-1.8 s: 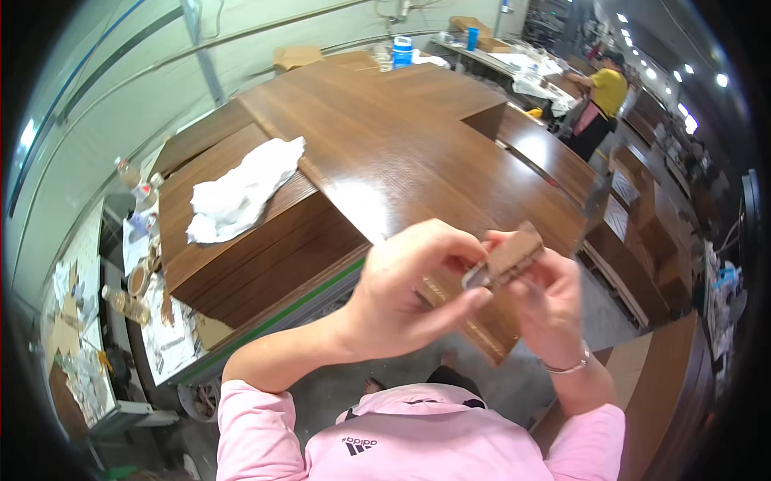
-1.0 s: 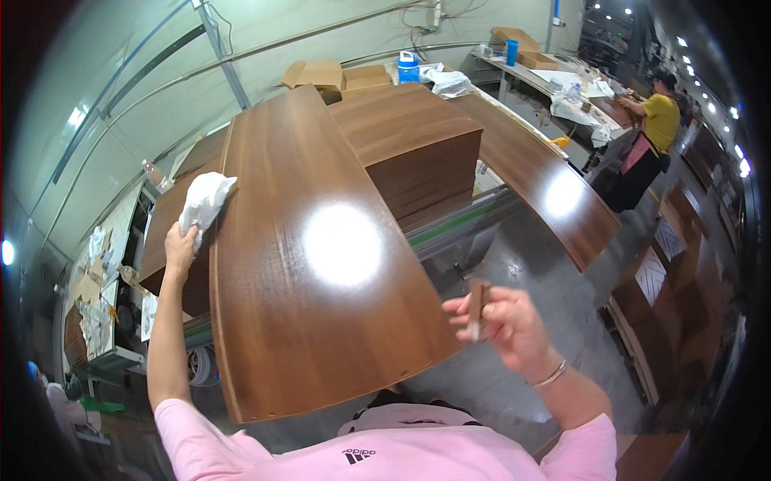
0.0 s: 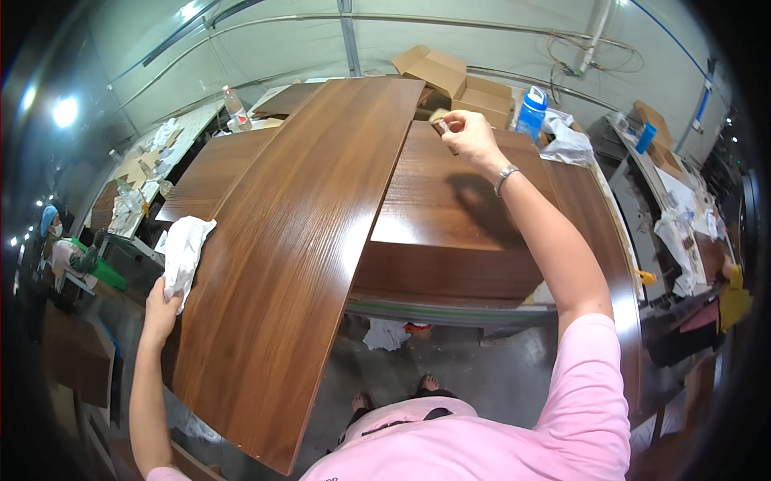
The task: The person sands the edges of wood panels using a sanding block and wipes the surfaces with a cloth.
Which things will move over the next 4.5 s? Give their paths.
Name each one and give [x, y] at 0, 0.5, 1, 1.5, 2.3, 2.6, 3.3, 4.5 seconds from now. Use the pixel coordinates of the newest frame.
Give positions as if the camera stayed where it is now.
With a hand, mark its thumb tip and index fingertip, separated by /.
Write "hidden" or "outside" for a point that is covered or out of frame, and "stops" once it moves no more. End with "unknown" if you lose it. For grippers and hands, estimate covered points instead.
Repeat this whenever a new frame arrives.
white cloth: [184, 253] [174, 261] [172, 268] [173, 268] [175, 266] [177, 262] [184, 242] [187, 239]
small brown block with white tip: [442, 127] [386, 188] [389, 187] [409, 142] [396, 165] [378, 219] [311, 398] [380, 284]
left hand: [178, 294]/[173, 281] [172, 303]/[162, 290] [170, 309]/[158, 296] [171, 308]/[162, 300] [170, 309]/[160, 299] [172, 304]/[162, 292] [182, 276]/[170, 273] [186, 277]/[174, 269]
right hand: [446, 135]/[440, 127] [400, 187]/[383, 186] [403, 184]/[387, 185] [420, 139]/[406, 139] [410, 164]/[393, 160] [396, 217]/[374, 213] [328, 392]/[312, 388] [384, 294]/[381, 271]

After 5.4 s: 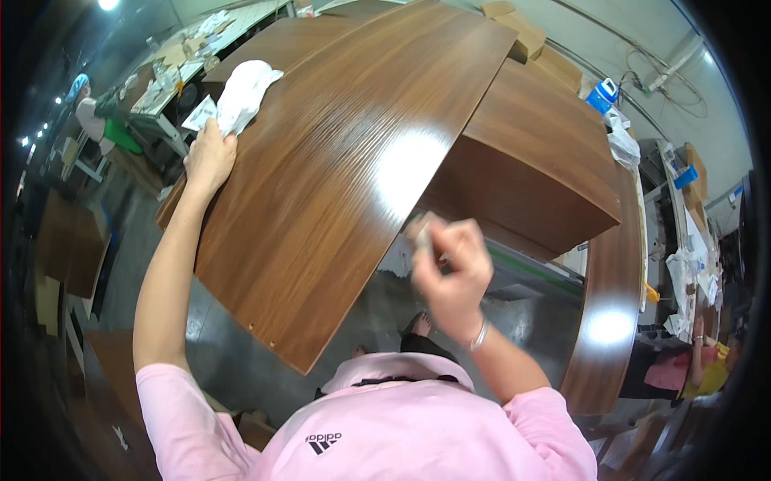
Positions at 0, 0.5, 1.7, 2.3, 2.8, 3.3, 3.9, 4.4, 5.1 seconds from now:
white cloth: [245, 95] [250, 89] [302, 111] stops
small brown block with white tip: [420, 233] [331, 346] [474, 297] [542, 144] [518, 133] [532, 141] stops
long glossy wood panel: [612, 289] [612, 289] [612, 289] [612, 289] [612, 289] [612, 289] [586, 288] [581, 296] [580, 282]
left hand: [229, 135]/[215, 130] [235, 130]/[219, 120] [273, 259]/[291, 227] [326, 391]/[329, 386] [345, 413]/[348, 410] [387, 392]/[391, 390] [518, 350]/[513, 358] [590, 265]/[591, 252] [561, 292]/[558, 292]
right hand: [419, 251]/[426, 218] [350, 350]/[338, 332] [468, 308]/[472, 287] [540, 142]/[536, 126] [518, 140]/[526, 132] [587, 313]/[595, 307] [589, 409]/[593, 414] [593, 410]/[593, 410] [620, 351]/[614, 360]

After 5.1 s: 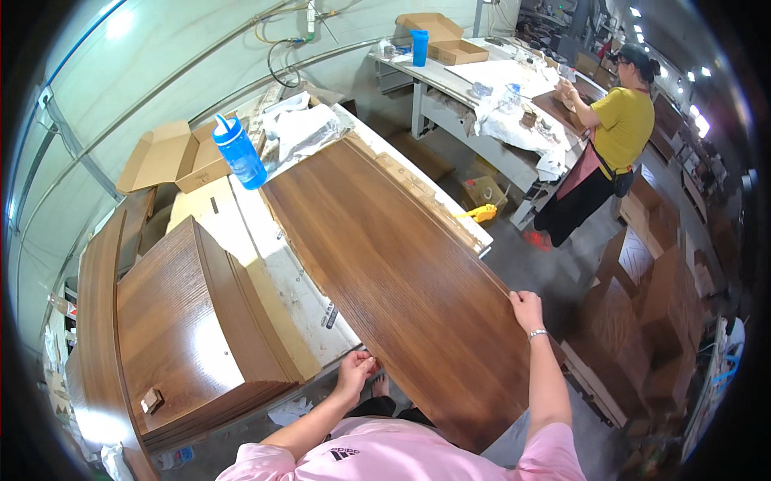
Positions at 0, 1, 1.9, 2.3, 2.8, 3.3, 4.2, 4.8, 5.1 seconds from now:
long glossy wood panel: [404, 289] [400, 282] [461, 284] outside [353, 447] [383, 363] [377, 311] [371, 314] [379, 320]
left hand: [372, 358]/[371, 356] [366, 350]/[379, 354] [404, 423]/[393, 384] outside/[395, 469] outside/[416, 476] [462, 441]/[469, 423] [465, 314]/[471, 293] outside outside
right hand: [512, 292]/[517, 301] [505, 272]/[512, 287] [628, 352]/[618, 360] [611, 347]/[604, 321] [321, 389]/[348, 332] [311, 299]/[324, 277] [302, 272]/[304, 251] [303, 268]/[306, 248] [317, 245]/[309, 237]

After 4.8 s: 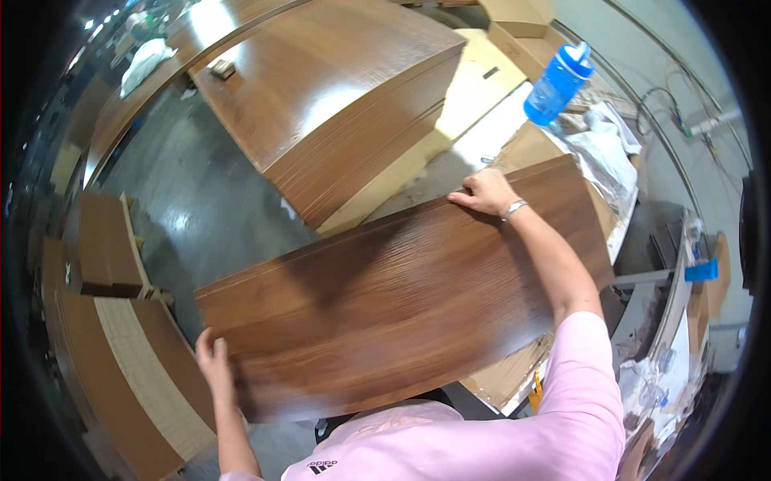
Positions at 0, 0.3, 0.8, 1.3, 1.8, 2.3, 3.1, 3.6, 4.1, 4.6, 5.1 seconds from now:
long glossy wood panel: [410, 295] [409, 296] [439, 299] [424, 322] [407, 336] [389, 353] [363, 399] [220, 295] stops
left hand: [218, 341]/[211, 331] [207, 339]/[218, 337] [193, 305]/[206, 302] [192, 329]/[198, 323] [224, 357]/[229, 347] [255, 380]/[264, 365] [264, 391]/[270, 380] [230, 397]/[237, 395] [197, 339]/[205, 339] [76, 179]/[80, 179] [165, 67]/[173, 39]
right hand: [450, 198]/[474, 195] [482, 211]/[489, 198] [452, 366]/[446, 371] [449, 378]/[457, 375] [477, 335]/[475, 336] [421, 422]/[415, 420] [383, 442]/[377, 436] [429, 456]/[430, 449] [331, 385]/[326, 380] [188, 261]/[186, 259] [149, 154]/[152, 154]

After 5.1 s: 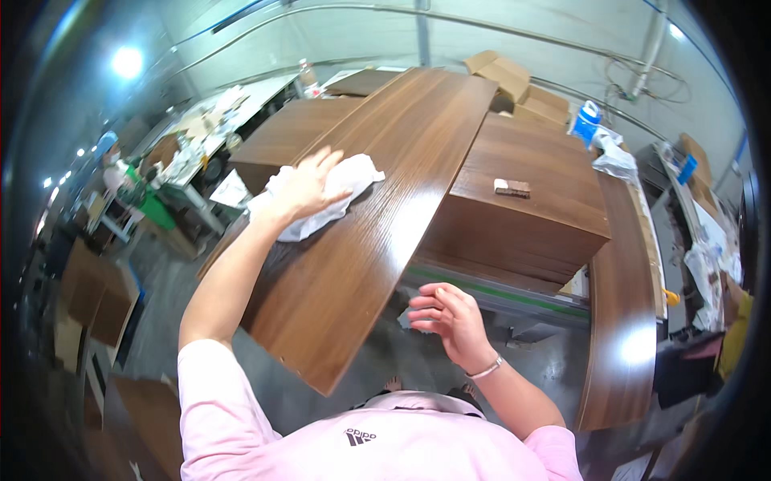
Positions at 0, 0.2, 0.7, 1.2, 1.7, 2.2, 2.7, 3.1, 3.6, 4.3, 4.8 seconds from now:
white cloth: [323, 200] [293, 201] [276, 203] [297, 192] [538, 280] [590, 353] [575, 357] [583, 369] [573, 358] [576, 378] [563, 372]
long glossy wood panel: [373, 198] [373, 198] [372, 200] [436, 164] [630, 285] [656, 330] [629, 309] [624, 307] [625, 315] [626, 328] [624, 312]
left hand: [344, 193]/[336, 157] [308, 191]/[305, 182] [288, 180]/[286, 187] [305, 166]/[309, 167] [544, 251]/[544, 244] [597, 331]/[588, 329] [576, 334]/[567, 335] [587, 351]/[573, 345] [574, 349]/[567, 344] [577, 369]/[571, 371] [564, 365]/[557, 363]
right hand: [438, 290]/[424, 292] [443, 250]/[427, 253] [430, 218]/[423, 223] [484, 240]/[482, 252] [661, 361]/[650, 379] [676, 378]/[671, 395] [656, 339]/[655, 356] [651, 334]/[651, 342] [664, 363]/[658, 371] [639, 416]/[633, 415] [634, 436]/[626, 430]

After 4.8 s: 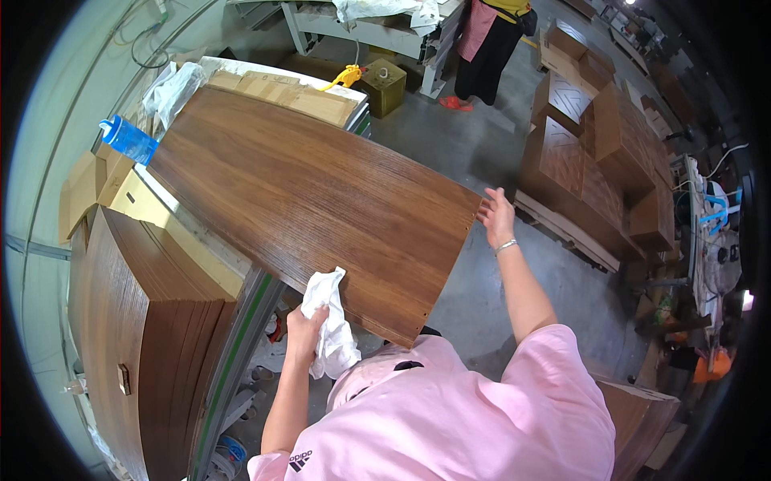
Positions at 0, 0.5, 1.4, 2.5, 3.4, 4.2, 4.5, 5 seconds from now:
white cloth: [329, 322] [296, 372] [217, 398] [127, 348] [119, 394] [124, 409] stops
small brown block with white tip: [124, 379] [124, 379] [124, 379] outside hidden outside hidden hidden
dark flat sanding sponge: hidden hidden hidden hidden [147, 439] outside [98, 422] [98, 423]
left hand: [325, 309]/[325, 307] [292, 365]/[286, 354] [180, 444]/[165, 433] outside [163, 459]/[161, 459] outside [103, 423]/[93, 414] [103, 425]/[95, 417]
right hand: [498, 188]/[482, 192] [503, 209]/[501, 204] [230, 403]/[207, 389] [140, 354]/[120, 346] [129, 407]/[114, 395] [132, 417]/[118, 406] stops

